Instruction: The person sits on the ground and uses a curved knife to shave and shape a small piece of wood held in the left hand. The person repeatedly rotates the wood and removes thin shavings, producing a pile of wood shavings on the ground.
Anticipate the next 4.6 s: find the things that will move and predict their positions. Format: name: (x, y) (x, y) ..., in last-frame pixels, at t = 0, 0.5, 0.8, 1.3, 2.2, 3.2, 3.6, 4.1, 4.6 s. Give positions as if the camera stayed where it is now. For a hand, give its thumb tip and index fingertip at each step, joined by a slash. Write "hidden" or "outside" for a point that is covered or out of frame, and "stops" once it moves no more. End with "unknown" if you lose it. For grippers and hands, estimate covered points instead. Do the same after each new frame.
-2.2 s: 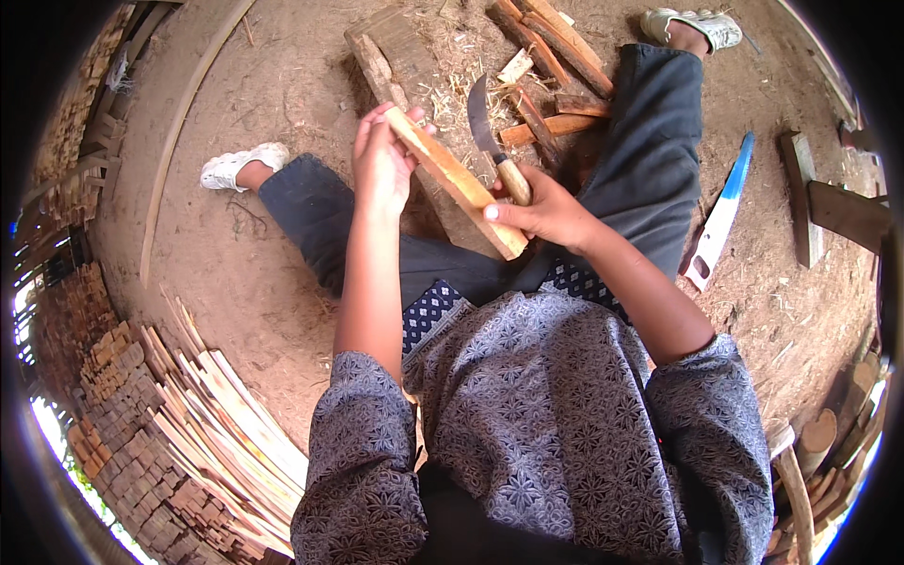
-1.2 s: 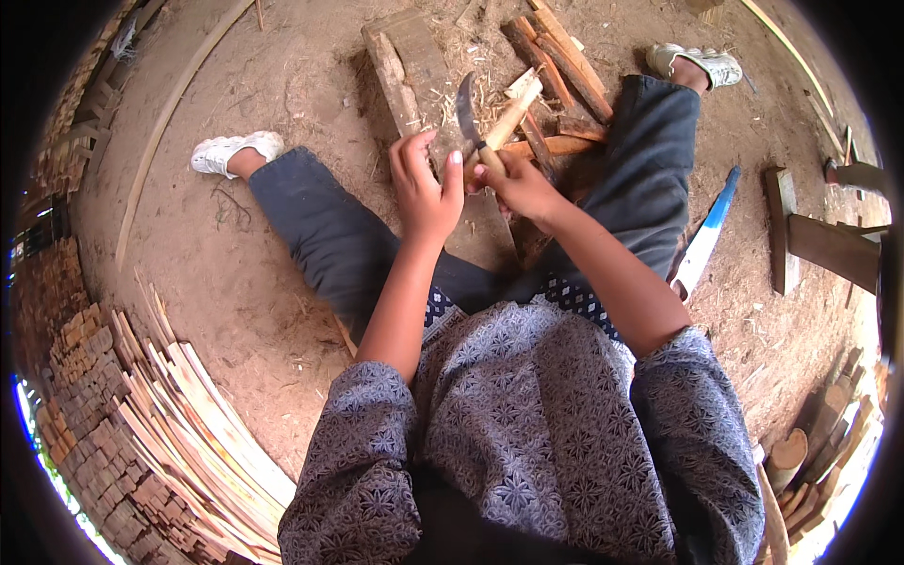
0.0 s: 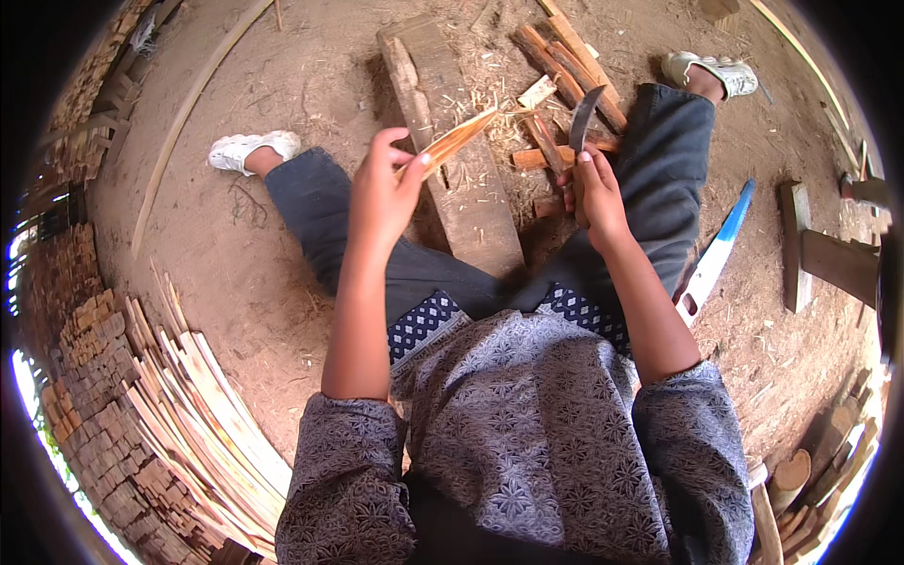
curved knife with wooden handle: (578, 144) (503, 166) (510, 151) (538, 156) (447, 161) (439, 199) (437, 182) (467, 156) (468, 174)
small tapered wooden stick: (449, 144) (416, 150) (410, 127) (479, 165) (420, 150) (438, 185) (432, 178) (434, 171) (437, 166)
left hand: (423, 156)/(409, 136) (414, 133)/(399, 135) (397, 98)/(378, 103) (450, 149)/(421, 118) (401, 152)/(381, 129) (429, 207)/(419, 208) (422, 198)/(413, 194) (430, 187)/(422, 186) (435, 177)/(428, 175)
right hand: (579, 154)/(567, 151) (517, 199)/(503, 156) (507, 172)/(514, 154) (504, 193)/(520, 173) (471, 200)/(454, 158) (474, 231)/(465, 208) (467, 221)/(456, 189) (493, 197)/(485, 174) (485, 203)/(483, 184)

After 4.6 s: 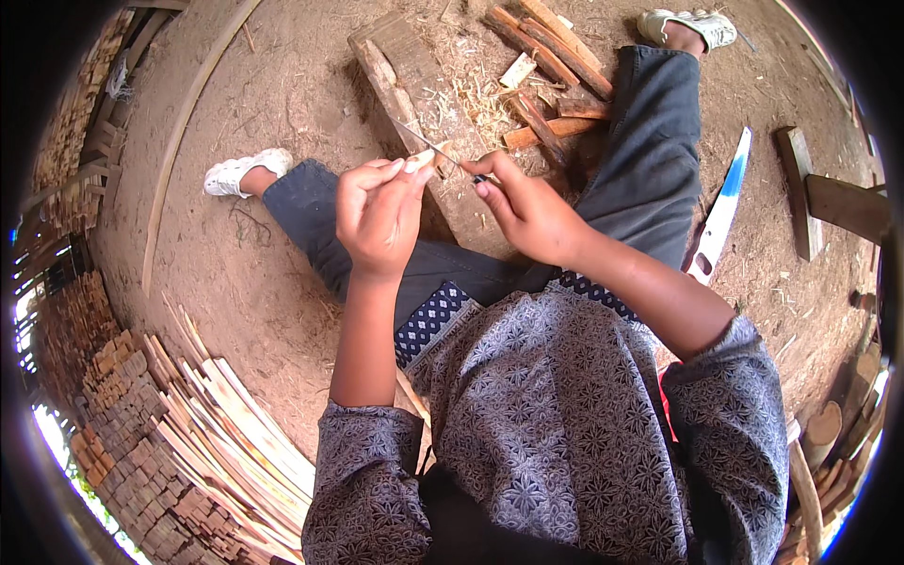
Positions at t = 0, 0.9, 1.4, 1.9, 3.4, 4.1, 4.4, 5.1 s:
curved knife with wooden handle: (455, 161) (469, 159) (443, 138) (448, 131) (447, 107) (423, 89) (456, 136) (426, 99)
small tapered wooden stick: (422, 158) (426, 157) (429, 162) (418, 146) (423, 146) (414, 149) (422, 139) (422, 148)
left hand: (423, 170)/(414, 168) (424, 169)/(417, 168) (424, 175)/(416, 173) (402, 146)/(395, 135) (403, 144)/(396, 131) (394, 149)/(383, 140) (404, 148)/(395, 139) (408, 147)/(399, 137)
right hand: (476, 187)/(471, 169) (475, 179)/(470, 160) (470, 177)/(465, 158) (492, 164)/(470, 130) (472, 140)/(463, 112) (463, 150)/(448, 112) (484, 154)/(469, 137) (474, 146)/(462, 127)

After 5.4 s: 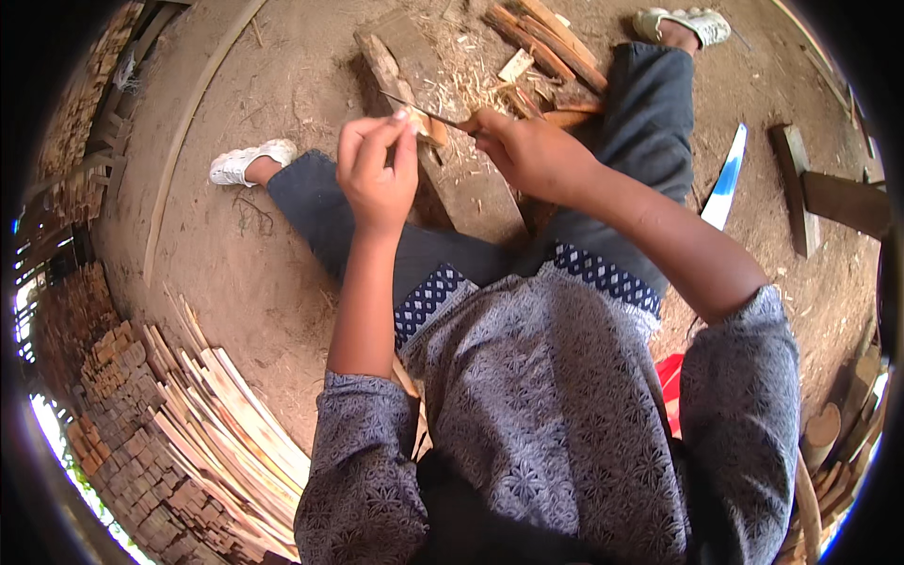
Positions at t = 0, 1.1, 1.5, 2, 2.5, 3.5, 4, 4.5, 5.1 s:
curved knife with wooden handle: (451, 123) (433, 108) (484, 158) (509, 176) (544, 96) (446, 112) (453, 116) (430, 94) (433, 97)
small tapered wooden stick: (424, 126) (382, 95) (497, 134) (479, 123) (459, 103) (438, 127) (399, 91) stops
left hand: (410, 137)/(404, 126) (383, 97)/(355, 69) (455, 132)/(428, 84) (457, 136)/(449, 108) (449, 158)/(440, 141) (396, 80)/(394, 55) (385, 80)/(367, 84) (388, 75)/(367, 85) (382, 73)/(361, 82)
right hand: (483, 147)/(478, 131) (476, 150)/(458, 124) (496, 173)/(485, 159) (525, 186)/(517, 177) (525, 122)/(532, 119) (461, 151)/(454, 130) (473, 141)/(463, 108) (451, 117)/(436, 94) (448, 103)/(432, 75)

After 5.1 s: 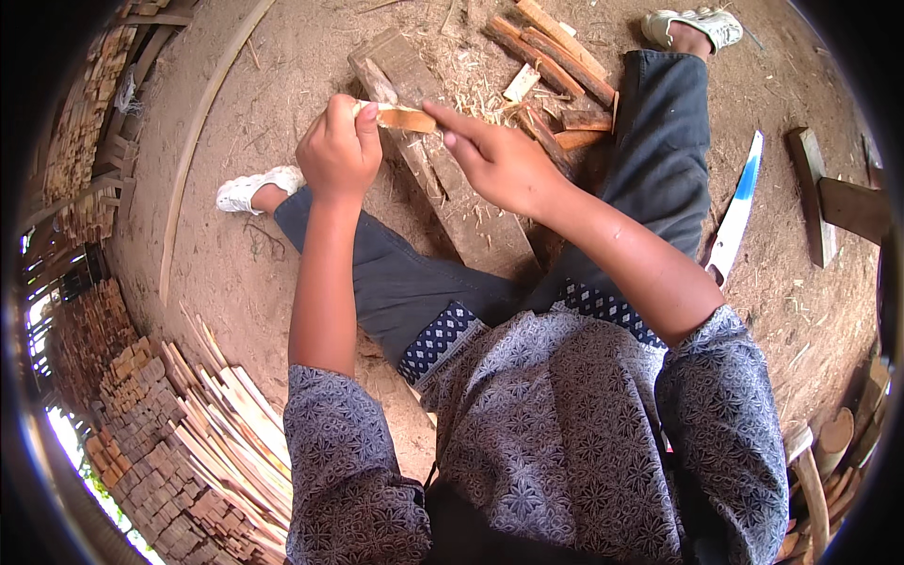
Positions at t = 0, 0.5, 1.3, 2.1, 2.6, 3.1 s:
curved knife with wooden handle: (435, 124) (446, 120) (435, 106) (413, 78) (411, 77) (434, 108)
left hand: (378, 100)/(357, 110) (383, 92)/(364, 99) (391, 76)/(367, 87) (387, 84)/(365, 97) (384, 82)/(366, 94) (372, 73)/(357, 86)
right hand: (452, 132)/(433, 99) (468, 138)/(452, 113) (468, 135)/(455, 118) (451, 115)/(436, 89) (440, 117)/(419, 86) (466, 131)/(449, 109)

